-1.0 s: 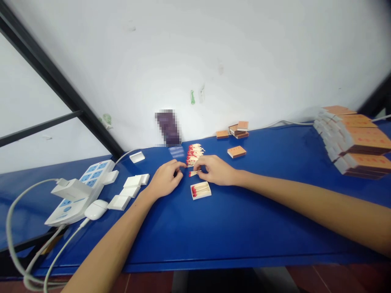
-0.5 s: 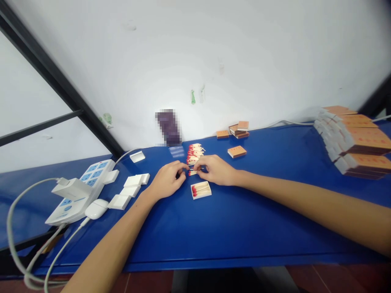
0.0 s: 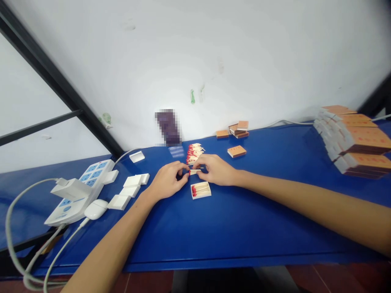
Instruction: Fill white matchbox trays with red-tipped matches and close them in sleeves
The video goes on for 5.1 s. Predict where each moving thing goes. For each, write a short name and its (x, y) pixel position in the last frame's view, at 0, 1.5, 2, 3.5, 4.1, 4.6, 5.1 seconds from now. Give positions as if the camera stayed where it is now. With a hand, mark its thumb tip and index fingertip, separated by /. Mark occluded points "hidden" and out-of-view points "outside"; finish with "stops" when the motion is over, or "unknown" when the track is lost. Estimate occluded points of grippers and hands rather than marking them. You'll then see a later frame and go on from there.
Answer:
small bunch of red-tipped matches: (194, 172) (195, 173) (194, 174) (196, 185) (199, 190) hidden hidden
left hand: (187, 175)/(190, 173) (190, 175)/(190, 176) (191, 175)/(190, 177) (197, 186)/(190, 192) (192, 188)/(189, 188) (197, 200)/(189, 191) (197, 201)/(189, 193)
right hand: (199, 172)/(194, 171) (198, 174)/(195, 175) (199, 175)/(195, 175) (205, 186)/(198, 187) (207, 193)/(201, 193) (206, 191)/(204, 195) (206, 188)/(212, 193)

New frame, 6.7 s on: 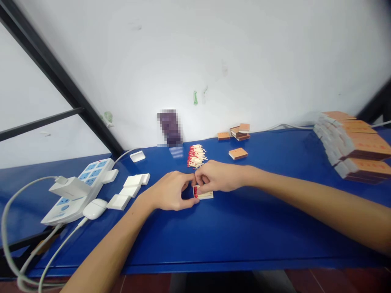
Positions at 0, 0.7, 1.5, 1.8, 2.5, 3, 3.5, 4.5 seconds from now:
white matchbox tray with matches: (203, 192) (204, 186) (206, 185) (207, 186) (203, 193) (275, 207) hidden hidden
orange matchbox sleeve: (238, 154) (229, 165) (219, 177) (215, 181) (205, 192) (285, 209) outside (381, 164)
empty white matchbox tray: (133, 181) (133, 181) (133, 181) (133, 181) (133, 181) hidden hidden (195, 187)
left hand: (198, 201)/(192, 191) (201, 196)/(194, 188) (204, 196)/(195, 187) (206, 197)/(199, 187) (186, 172)/(179, 174) (146, 171)/(136, 169) (162, 157)/(161, 154) (204, 195)/(198, 188)

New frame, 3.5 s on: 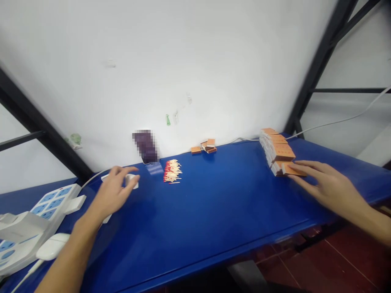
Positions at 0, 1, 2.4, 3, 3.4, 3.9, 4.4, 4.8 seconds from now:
orange matchbox sleeve: (294, 168) (287, 165) stops
empty white matchbox tray: hidden (171, 201) (177, 209) stops
left hand: (138, 177)/(137, 173) (179, 207)/(174, 202) (175, 210)/(178, 199) (157, 184)/(156, 194) (161, 188)/(163, 188) (163, 191)/(169, 187) stops
right hand: (295, 175)/(289, 168) (265, 187)/(261, 186) (181, 166)/(182, 167) (181, 186)/(180, 188) (179, 185)/(177, 186) (179, 186)/(179, 188) (179, 188)/(179, 189) (181, 184)/(179, 186)

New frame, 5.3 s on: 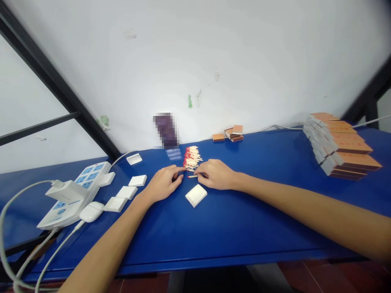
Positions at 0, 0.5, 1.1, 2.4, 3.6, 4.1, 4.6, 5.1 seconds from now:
right hand: (199, 176)/(196, 177) (198, 175)/(193, 174) (199, 174)/(194, 174) (201, 175)/(197, 176) (201, 169)/(198, 168) (203, 169)/(203, 170) (202, 168)/(202, 169) (200, 174)/(200, 175)

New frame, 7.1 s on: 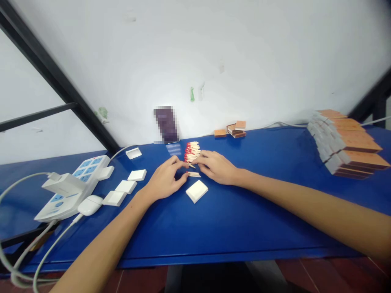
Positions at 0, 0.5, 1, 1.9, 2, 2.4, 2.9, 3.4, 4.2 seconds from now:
left hand: (187, 174)/(189, 169) (179, 168)/(182, 165) (178, 169)/(181, 166) (179, 169)/(185, 164) (181, 170)/(184, 166) (183, 170)/(183, 168) (184, 169)/(185, 171) (185, 169)/(187, 172) (188, 181)/(190, 175)
right hand: (200, 165)/(192, 165) (195, 166)/(199, 167) (195, 165)/(196, 167) (199, 168)/(199, 170) (200, 168)/(199, 170) (201, 175)/(200, 177) (199, 175)/(198, 177) (199, 177)/(199, 176) (201, 179)/(198, 181)

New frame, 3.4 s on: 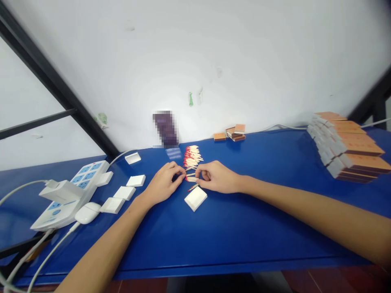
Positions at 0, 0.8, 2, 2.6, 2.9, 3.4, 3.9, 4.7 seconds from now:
left hand: (184, 175)/(186, 177) (188, 186)/(190, 180) (199, 203)/(193, 185) (191, 183)/(192, 172) (192, 182)/(190, 179) (192, 181)/(189, 181) (189, 179)/(187, 182) (189, 179)/(186, 182)

